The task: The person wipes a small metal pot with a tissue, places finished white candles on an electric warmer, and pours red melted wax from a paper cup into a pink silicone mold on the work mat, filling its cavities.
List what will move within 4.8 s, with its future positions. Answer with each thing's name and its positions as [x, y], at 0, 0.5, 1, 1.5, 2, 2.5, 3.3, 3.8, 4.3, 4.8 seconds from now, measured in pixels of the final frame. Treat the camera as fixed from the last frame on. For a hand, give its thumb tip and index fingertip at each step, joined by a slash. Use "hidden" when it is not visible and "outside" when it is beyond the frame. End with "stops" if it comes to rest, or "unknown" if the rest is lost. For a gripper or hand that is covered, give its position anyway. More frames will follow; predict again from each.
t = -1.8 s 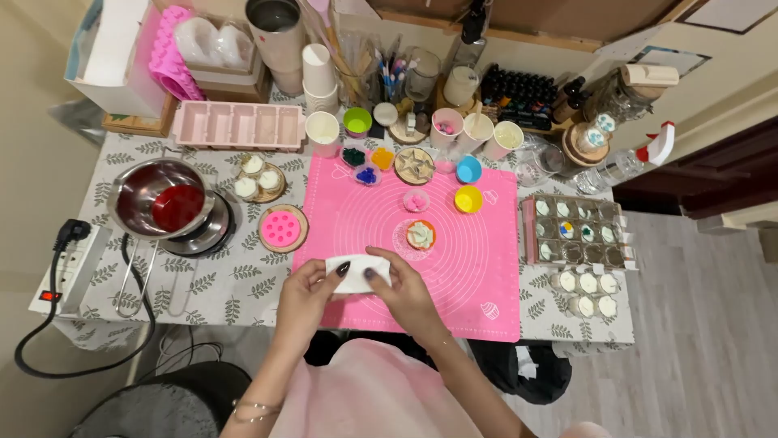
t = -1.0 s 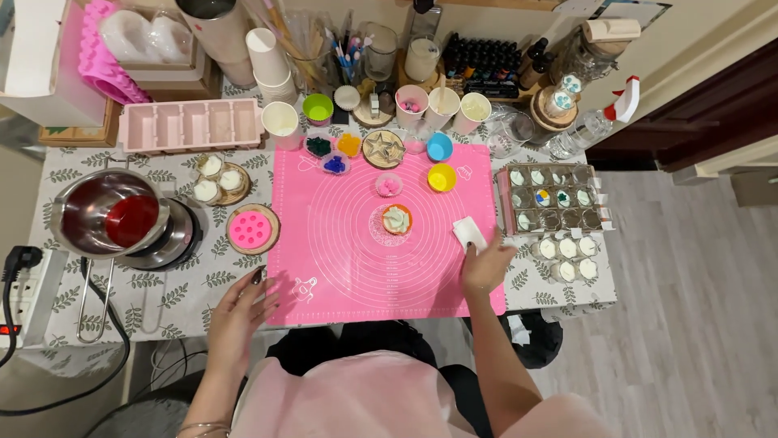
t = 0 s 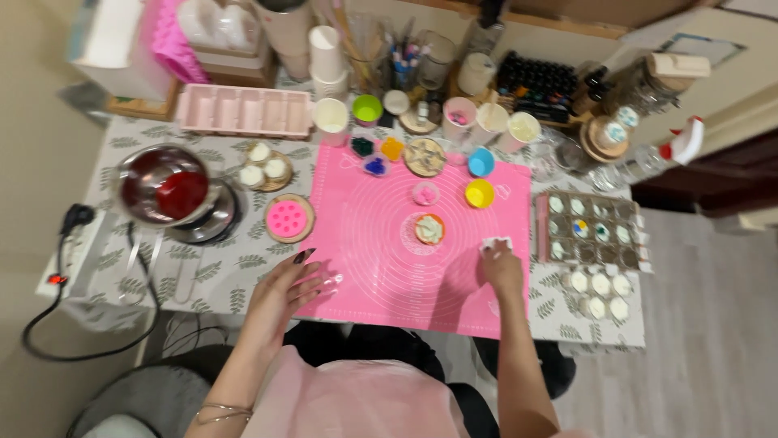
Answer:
white paper cup: [331, 119] [331, 119] [331, 119] [322, 124] [238, 188] [273, 224] [343, 264] [326, 259] [353, 212] [354, 212]
left hand: [297, 264]/[308, 255] [176, 285]/[154, 263] [89, 274]/[63, 256] [6, 245]/outside [233, 243]/[182, 169] [285, 252]/[240, 185] [352, 281]/[329, 241] [329, 287]/[298, 226] [182, 271]/[122, 249] [169, 270]/[157, 286]
right hand: [488, 249]/[498, 241] [408, 233]/[409, 223] [330, 145]/[344, 98] [313, 142]/[316, 95] [207, 214]/[221, 136] [236, 270]/[258, 170] [322, 303]/[342, 241] [290, 304]/[335, 222] [315, 230]/[351, 192] [319, 217]/[364, 196]

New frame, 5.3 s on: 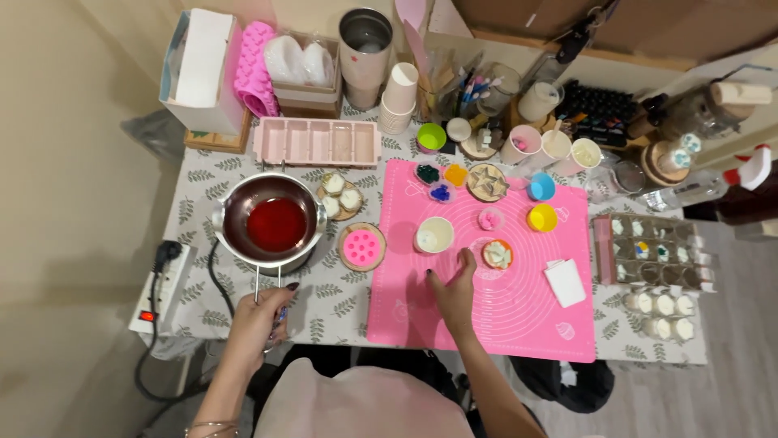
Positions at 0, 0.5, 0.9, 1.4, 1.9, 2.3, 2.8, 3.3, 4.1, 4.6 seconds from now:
small metal pot with wire handle: [270, 219] [365, 226] [352, 241] [339, 232] [401, 212] [410, 211] [420, 210] [430, 212] [443, 209] [442, 210]
left hand: [288, 291]/[277, 313] [380, 297]/[375, 320] [377, 309]/[381, 324] [365, 301]/[367, 324] [403, 279]/[401, 300] [405, 278]/[395, 298] [410, 275]/[399, 287] [413, 277]/[399, 281] stops
right hand: [430, 274]/[467, 249] [474, 311]/[478, 293] [475, 325]/[471, 317] [449, 307]/[444, 300] [466, 327]/[461, 319] [469, 323]/[463, 316] [466, 333]/[462, 327] [471, 337]/[466, 332] [473, 337]/[468, 332] [523, 308]/[517, 302]

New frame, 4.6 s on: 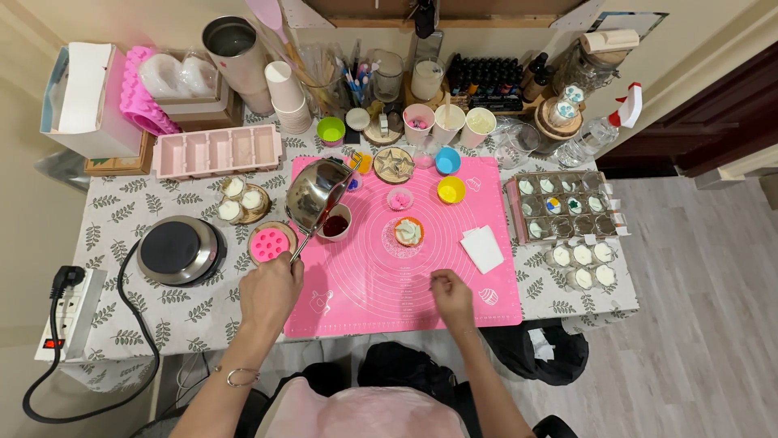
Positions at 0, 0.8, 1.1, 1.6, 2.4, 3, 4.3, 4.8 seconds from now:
folded white tissue: [481, 248] [479, 242] [479, 241] [480, 239] [465, 240] [462, 240] [340, 207] [305, 206]
small metal pot with wire handle: [319, 195] [321, 196] [319, 197] [320, 196] [318, 195] [317, 194] [272, 197] [246, 202]
left hand: [298, 262]/[287, 273] [297, 262]/[289, 272] [297, 261]/[289, 271] [296, 261]/[288, 272] [295, 262]/[287, 271] [295, 260]/[287, 269] [283, 269]/[279, 290] [260, 276]/[260, 301]
right hand: [435, 280]/[431, 276] [474, 261]/[494, 235] [472, 260]/[488, 240] [474, 260]/[488, 241] [459, 256]/[466, 246] [465, 253]/[479, 247] [349, 209]/[335, 206] [326, 218]/[306, 196]

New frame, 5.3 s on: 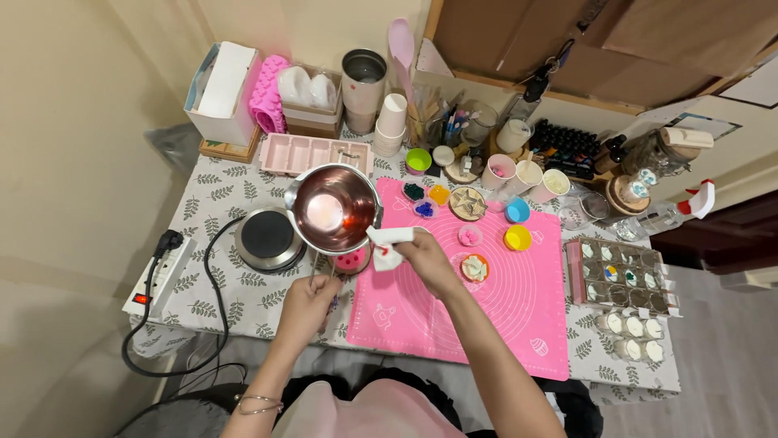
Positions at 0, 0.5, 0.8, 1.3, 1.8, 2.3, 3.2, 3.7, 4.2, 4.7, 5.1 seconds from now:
folded white tissue: [389, 246] [392, 238] [377, 235] [360, 252] [364, 227] [341, 240] [316, 248] [316, 248] [321, 250] [314, 260] [311, 262]
small metal pot with wire handle: [334, 209] [321, 218] [325, 222] [340, 232] [356, 233] [341, 232] [319, 228] [323, 230] [326, 234] [328, 249] [325, 249]
left hand: [339, 280]/[334, 303] [326, 292]/[319, 315] [328, 295]/[322, 316] [330, 303]/[323, 323] [339, 303]/[324, 320] [326, 300]/[316, 317] [311, 304]/[304, 323] [315, 305]/[307, 322] [313, 310]/[302, 327] [314, 320]/[303, 335] [313, 321]/[306, 337]
right hand: [399, 244]/[388, 237] [407, 248]/[401, 232] [390, 245]/[385, 235] [377, 269]/[373, 254] [382, 242]/[378, 234] [357, 247]/[353, 247] [369, 254]/[365, 241] [365, 252]/[361, 240] [343, 258]/[335, 257] [315, 273]/[311, 266] [314, 259]/[307, 253]

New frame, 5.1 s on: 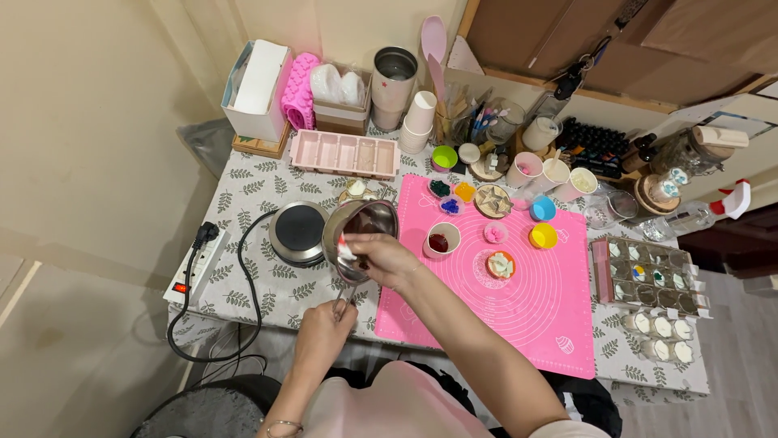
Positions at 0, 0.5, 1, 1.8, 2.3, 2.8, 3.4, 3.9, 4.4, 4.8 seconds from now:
folded white tissue: [346, 251] [425, 230] [654, 345] [592, 403] hidden hidden hidden hidden hidden hidden
small metal pot with wire handle: [361, 238] [374, 225] [565, 275] [667, 316] [621, 213] [357, 117] [177, 102] [222, 138] [224, 114] [235, 114]
white tissue sheet: [259, 77] [259, 77] [259, 77] [259, 77] [259, 77] [259, 77] [259, 77] [245, 24] outside outside
left hand: [350, 307]/[343, 323] [366, 297]/[360, 318] [524, 330]/[505, 340] [613, 364]/[605, 366] [602, 298]/[590, 311] [387, 192]/[384, 209] [223, 165]/[228, 177] [261, 201]/[258, 215] [257, 176]/[257, 191] [275, 177]/[279, 195]
right hand: [349, 248]/[342, 242] [438, 251]/[428, 240] [647, 358]/[650, 354] [557, 424]/[556, 423] [737, 323]/[724, 307] [479, 156]/[469, 148] [258, 35]/[267, 13] [255, 17]/outside outside outside

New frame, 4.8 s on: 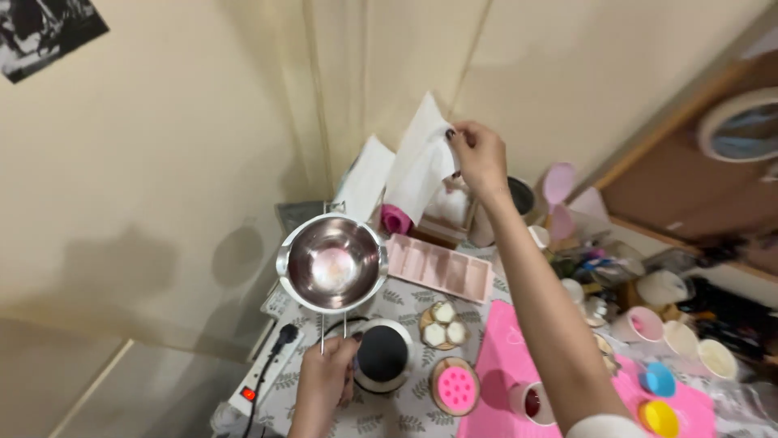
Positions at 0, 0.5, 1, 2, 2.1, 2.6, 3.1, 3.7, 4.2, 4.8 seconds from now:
small metal pot with wire handle: [332, 264] [470, 358] [585, 407] outside outside outside outside outside outside outside
white tissue sheet: [421, 161] [597, 328] outside outside outside outside outside outside outside outside
left hand: [353, 340]/[353, 362] outside outside outside outside outside outside outside outside outside
right hand: [452, 140]/[449, 138] [651, 375]/[647, 352] outside outside outside outside outside outside outside outside

